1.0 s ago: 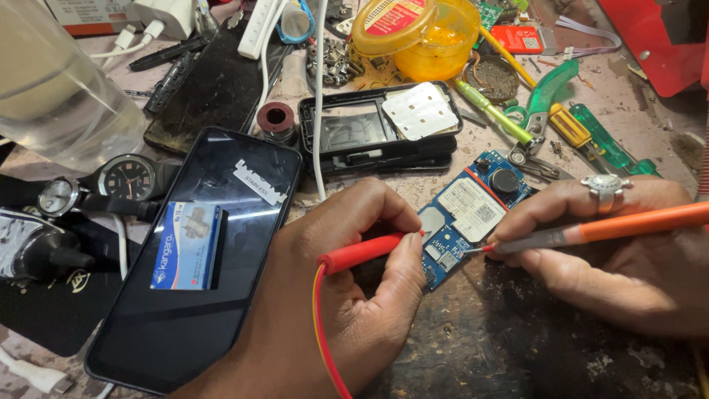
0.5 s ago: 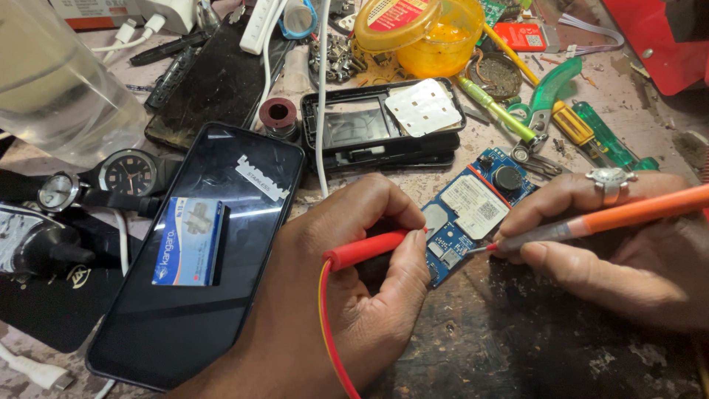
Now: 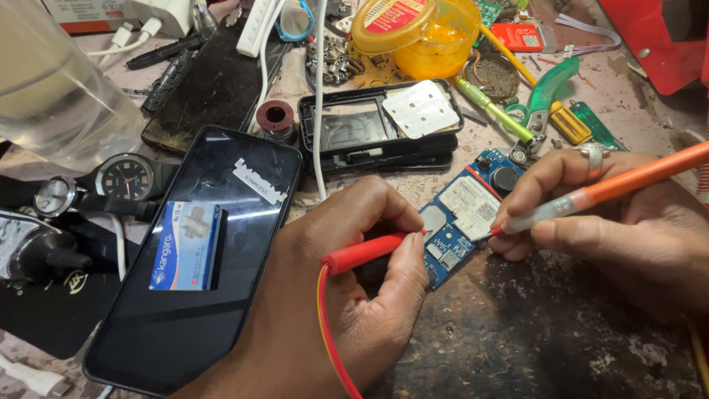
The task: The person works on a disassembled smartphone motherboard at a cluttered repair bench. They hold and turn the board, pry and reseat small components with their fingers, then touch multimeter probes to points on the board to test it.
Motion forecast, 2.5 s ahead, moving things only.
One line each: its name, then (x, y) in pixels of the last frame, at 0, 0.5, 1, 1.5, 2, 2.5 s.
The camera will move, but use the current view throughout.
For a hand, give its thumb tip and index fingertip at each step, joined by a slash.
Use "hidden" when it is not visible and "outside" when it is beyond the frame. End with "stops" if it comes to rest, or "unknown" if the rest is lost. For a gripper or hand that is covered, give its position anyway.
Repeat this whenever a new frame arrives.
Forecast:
orange test probe: (602, 192) (587, 178) (577, 175) stops
right hand: (547, 232)/(518, 209) (531, 230)/(514, 218) (522, 226)/(503, 228) (520, 227)/(503, 229) (518, 228)/(503, 227) (519, 229)/(508, 223)

